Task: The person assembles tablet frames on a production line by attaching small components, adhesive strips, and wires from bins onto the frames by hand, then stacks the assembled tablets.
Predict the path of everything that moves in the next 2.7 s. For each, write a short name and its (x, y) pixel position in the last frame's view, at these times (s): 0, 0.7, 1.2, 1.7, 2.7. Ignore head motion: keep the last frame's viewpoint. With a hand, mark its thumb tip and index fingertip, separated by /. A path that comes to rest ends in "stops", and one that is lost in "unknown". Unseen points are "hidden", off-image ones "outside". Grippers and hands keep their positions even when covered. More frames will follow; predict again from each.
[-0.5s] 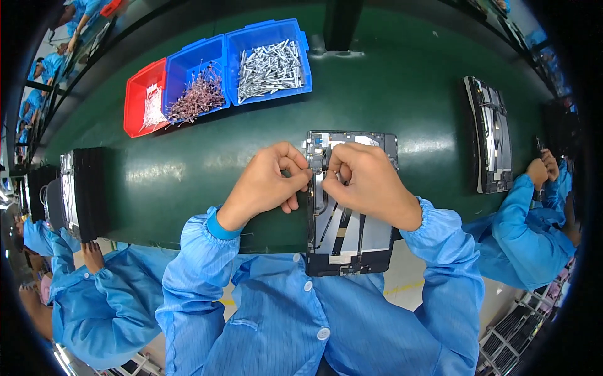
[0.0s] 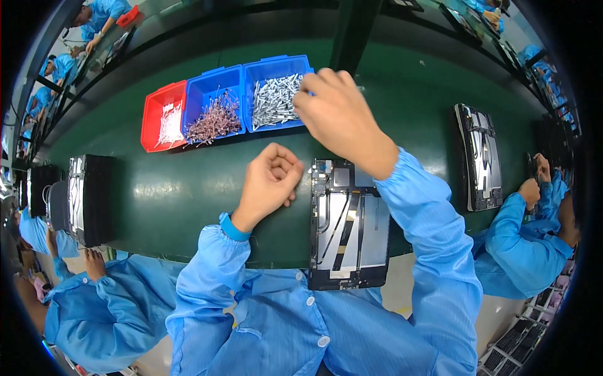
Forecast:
small silver adhesive strip: hidden (308, 161) (306, 163) (304, 168) (371, 190)
left hand: (307, 173)/(300, 171) (295, 155)/(299, 158) (297, 159)/(299, 163) (294, 158)/(300, 167) (288, 209)/(277, 181)
right hand: (304, 108)/(305, 106) (322, 171)/(324, 165) (318, 169)/(321, 162) (317, 172)/(315, 168) (376, 187)/(379, 186)

